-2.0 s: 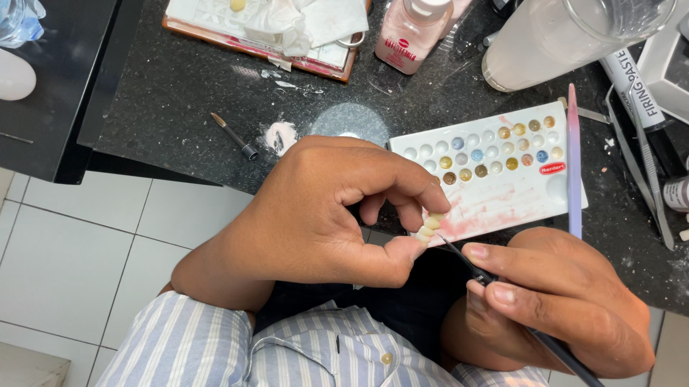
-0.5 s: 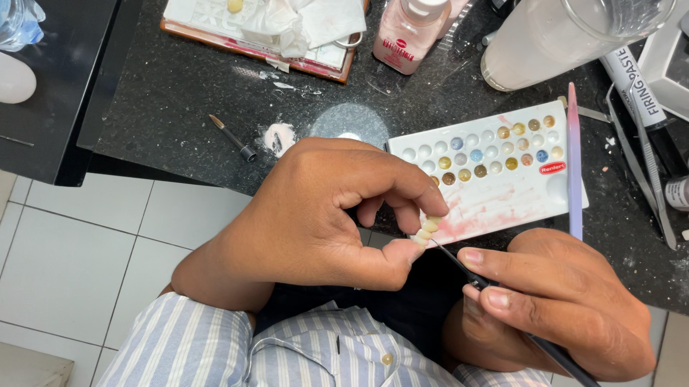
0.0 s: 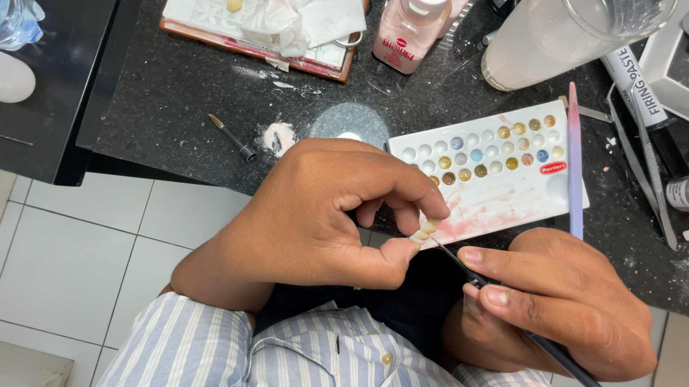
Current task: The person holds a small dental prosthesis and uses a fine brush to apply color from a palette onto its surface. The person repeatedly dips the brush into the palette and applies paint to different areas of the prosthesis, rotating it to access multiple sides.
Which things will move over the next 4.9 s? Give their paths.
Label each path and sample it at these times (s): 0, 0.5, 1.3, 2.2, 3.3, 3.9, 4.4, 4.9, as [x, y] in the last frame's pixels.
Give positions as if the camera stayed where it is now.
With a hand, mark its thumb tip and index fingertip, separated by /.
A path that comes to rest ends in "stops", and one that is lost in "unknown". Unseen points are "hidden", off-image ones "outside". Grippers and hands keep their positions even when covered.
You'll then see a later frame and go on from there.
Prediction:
small dental bridge prosthesis: [424, 231] [424, 216] [426, 218] [428, 220] [428, 223] [429, 217] [415, 228] outside
fine brush with long gray handle: [523, 326] [561, 311] [541, 321] [527, 319] [526, 319] [583, 331] outside outside
left hand: [415, 247]/[437, 209] [411, 231]/[436, 190] [417, 231]/[444, 193] [411, 238]/[431, 204] [418, 239]/[437, 202] [416, 237]/[442, 194] [413, 247]/[430, 211] outside
right hand: [474, 306]/[493, 285] [491, 262]/[533, 259] [460, 281]/[496, 265] [457, 284]/[497, 272] [459, 287]/[492, 274] [502, 263]/[553, 251] outside/[592, 381] outside

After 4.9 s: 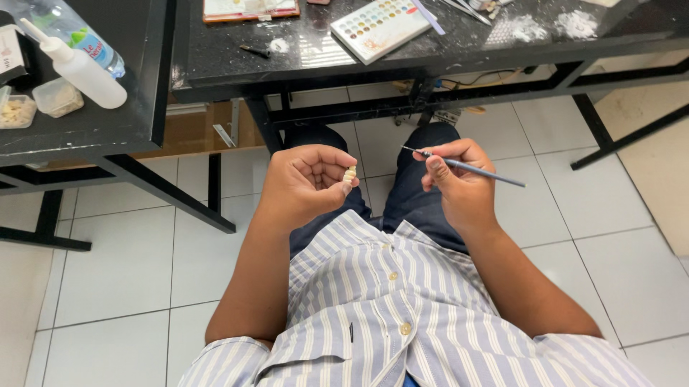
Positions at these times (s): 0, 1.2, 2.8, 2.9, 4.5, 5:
small dental bridge prosthesis: [349, 175] [290, 241] hidden hidden hidden [108, 100]
fine brush with long gray handle: [465, 167] [401, 204] hidden [327, 156] [230, 219] [557, 314]
left hand: [349, 184]/[353, 164] [287, 253]/[282, 233] [291, 156]/[281, 135] [272, 156]/[261, 132] [133, 69]/[88, 26] [125, 115]/[103, 99]
right hand: [434, 158]/[436, 156] [381, 199]/[375, 195] [342, 156]/[335, 165] [284, 159]/[284, 170] [218, 239]/[227, 213] [538, 294]/[568, 302]

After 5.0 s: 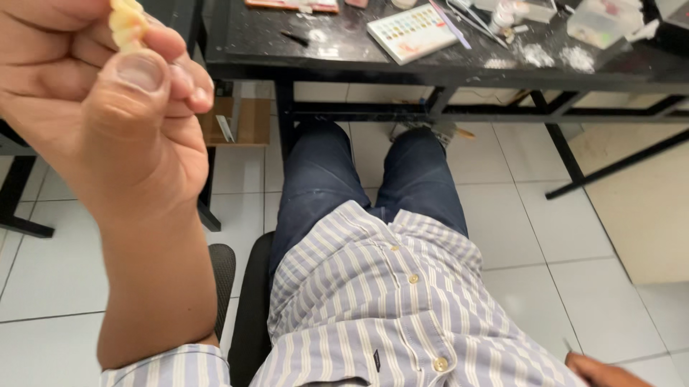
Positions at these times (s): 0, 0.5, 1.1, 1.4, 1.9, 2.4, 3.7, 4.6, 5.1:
small dental bridge prosthesis: [128, 23] [208, 34] [346, 121] [425, 64] [407, 186] [467, 220] [455, 225] [467, 234] [467, 233]
fine brush with long gray handle: [570, 348] [575, 277] [583, 161] [631, 150] [518, 219] [646, 273] [598, 289] [603, 296] [603, 298]
left hand: [147, 48]/[120, 21] [215, 61]/[199, 36] [348, 138]/[345, 107] [420, 100]/[421, 56] [412, 199]/[418, 162] [458, 246]/[460, 206] [455, 246]/[451, 214] [465, 259]/[459, 225] [465, 257]/[459, 225]
right hand: [548, 325]/[580, 336] [568, 327]/[596, 343] [556, 152]/[555, 161] [608, 148]/[561, 147] [523, 183]/[503, 180] [612, 269]/[621, 225] [512, 253]/[531, 243] [511, 254]/[540, 247] [509, 256]/[537, 250]

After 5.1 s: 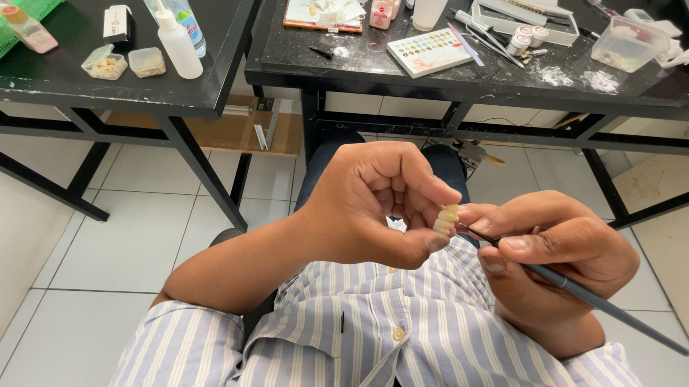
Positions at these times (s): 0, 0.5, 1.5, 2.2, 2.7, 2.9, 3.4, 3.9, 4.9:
small dental bridge prosthesis: [446, 219] [445, 220] [447, 221] [448, 226] [448, 228] [448, 224] [448, 226] [444, 231] [472, 231]
fine brush with long gray handle: [576, 289] [576, 289] [573, 294] [582, 288] [581, 292] [581, 294] [580, 296] [581, 289] [605, 311]
left hand: [443, 243]/[438, 211] [442, 242]/[440, 210] [442, 242]/[442, 212] [443, 248]/[447, 211] [443, 249]/[444, 218] [444, 245]/[450, 209] [443, 247]/[449, 213] [437, 253]/[443, 216] [468, 251]/[470, 218]
right hand: [486, 244]/[511, 237] [484, 247]/[503, 237] [486, 254]/[503, 244] [498, 252]/[514, 244] [494, 255]/[510, 245] [491, 253]/[508, 248] [487, 259]/[503, 252] [496, 264]/[512, 255] [531, 275]/[548, 272]

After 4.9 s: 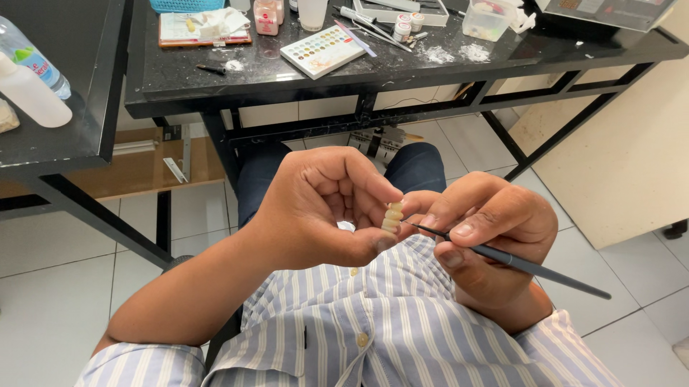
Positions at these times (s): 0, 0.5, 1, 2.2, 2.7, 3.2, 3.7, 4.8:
small dental bridge prosthesis: [392, 218] [393, 187] [344, 179] hidden hidden hidden [260, 130] [319, 197]
fine brush with long gray handle: [510, 260] [550, 182] [589, 53] hidden hidden [635, 29] [620, 63] [488, 198]
left hand: [392, 238]/[387, 206] [389, 205]/[386, 173] [345, 188]/[343, 169] [337, 71]/[330, 56] [330, 49]/[320, 36] [301, 31]/[289, 14] [269, 144]/[255, 115] [324, 223]/[315, 179]
right hand: [448, 245]/[461, 239] [556, 143]/[521, 128] [617, 28]/[609, 30] [613, 26]/[632, 5] [611, 21]/outside outside [644, 38]/[599, 26] [425, 199]/[439, 178]

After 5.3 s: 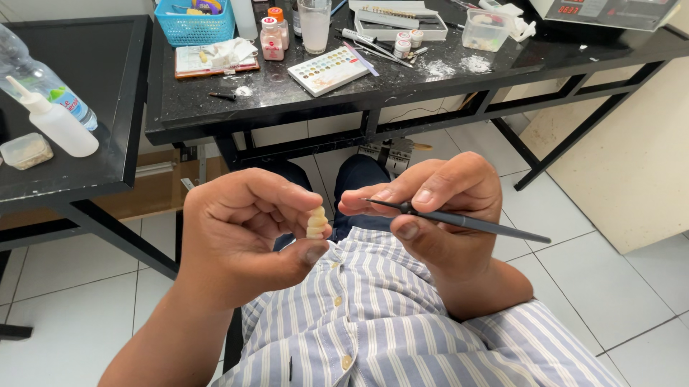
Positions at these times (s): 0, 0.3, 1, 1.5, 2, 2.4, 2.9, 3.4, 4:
small dental bridge prosthesis: [317, 223] [321, 229] [346, 224] [358, 215] [359, 210] [357, 210] [358, 210] [360, 213] [360, 216]
fine brush with long gray handle: [458, 220] [461, 220] [477, 222] [475, 231] [464, 234] [463, 238] [463, 242] [463, 244] [469, 243]
left hand: [322, 246]/[311, 203] [329, 252]/[316, 211] [348, 249]/[340, 205] [357, 237]/[356, 198] [355, 234]/[356, 192] [354, 234]/[358, 191] [355, 236]/[358, 192] [358, 239]/[358, 194] [359, 244]/[355, 198]
right hand: [408, 220]/[427, 193] [413, 225]/[430, 198] [435, 228]/[441, 207] [420, 228]/[431, 217] [405, 227]/[418, 214] [404, 227]/[417, 214] [400, 232]/[413, 216] [398, 236]/[413, 218] [407, 236]/[421, 228]

